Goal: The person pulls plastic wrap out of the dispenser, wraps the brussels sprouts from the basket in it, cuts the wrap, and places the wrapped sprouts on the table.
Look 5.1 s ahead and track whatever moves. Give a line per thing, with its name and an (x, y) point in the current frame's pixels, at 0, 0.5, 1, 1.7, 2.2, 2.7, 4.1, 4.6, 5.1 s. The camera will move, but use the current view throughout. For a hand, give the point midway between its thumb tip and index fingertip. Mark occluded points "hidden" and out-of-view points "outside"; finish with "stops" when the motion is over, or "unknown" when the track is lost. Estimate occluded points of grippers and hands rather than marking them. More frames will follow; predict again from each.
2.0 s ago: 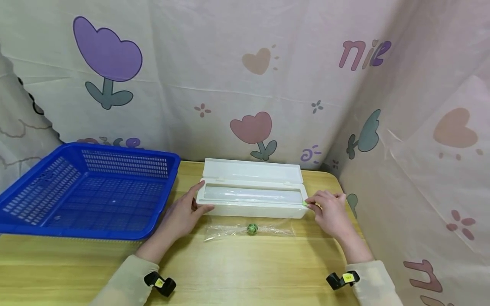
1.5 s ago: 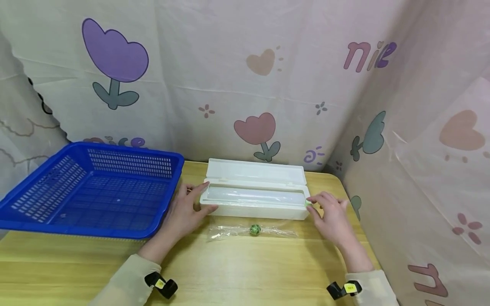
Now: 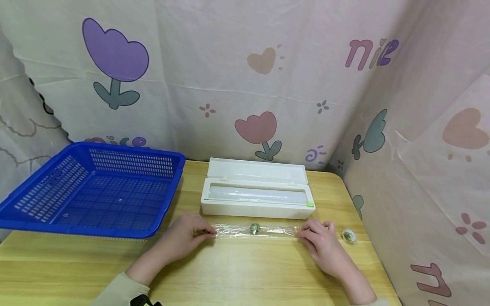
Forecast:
left hand: (209, 238) (209, 245) (212, 240) (239, 234) (251, 229) (251, 231) (251, 230) (249, 235) (248, 235)
right hand: (295, 242) (290, 251) (287, 247) (264, 231) (250, 231) (250, 231) (249, 231) (248, 233) (251, 236)

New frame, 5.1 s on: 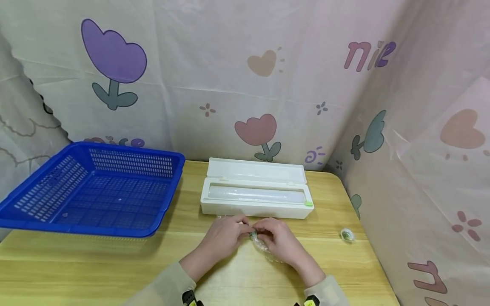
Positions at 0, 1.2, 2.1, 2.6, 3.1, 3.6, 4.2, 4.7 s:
left hand: (247, 235) (243, 242) (243, 237) (244, 238) (245, 241) (247, 239) (247, 249) (245, 244)
right hand: (250, 236) (245, 239) (246, 239) (243, 242) (240, 247) (242, 248) (245, 244) (242, 243)

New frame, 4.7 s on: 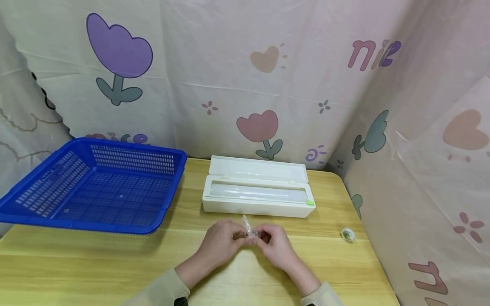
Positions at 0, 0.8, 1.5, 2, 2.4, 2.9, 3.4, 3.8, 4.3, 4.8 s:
right hand: (243, 241) (243, 249) (242, 252) (245, 239) (246, 244) (244, 245) (243, 242) (240, 247) (247, 245) (247, 248)

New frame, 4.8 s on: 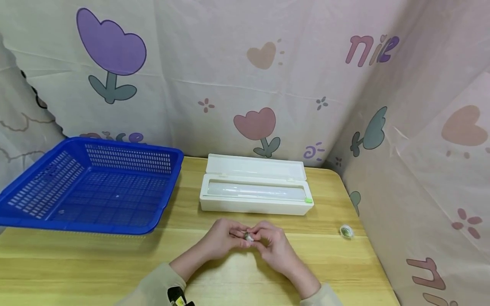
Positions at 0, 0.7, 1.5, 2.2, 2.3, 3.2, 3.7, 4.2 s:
brussels sprout in plastic wrap: (249, 237) (249, 236) (251, 232) (253, 230) (254, 229) (263, 230) (302, 232) (341, 238)
left hand: (247, 242) (246, 241) (247, 239) (249, 236) (250, 236) (252, 234) (241, 238) (237, 239)
right hand: (246, 247) (243, 238) (245, 241) (250, 240) (250, 238) (257, 234) (297, 237) (339, 242)

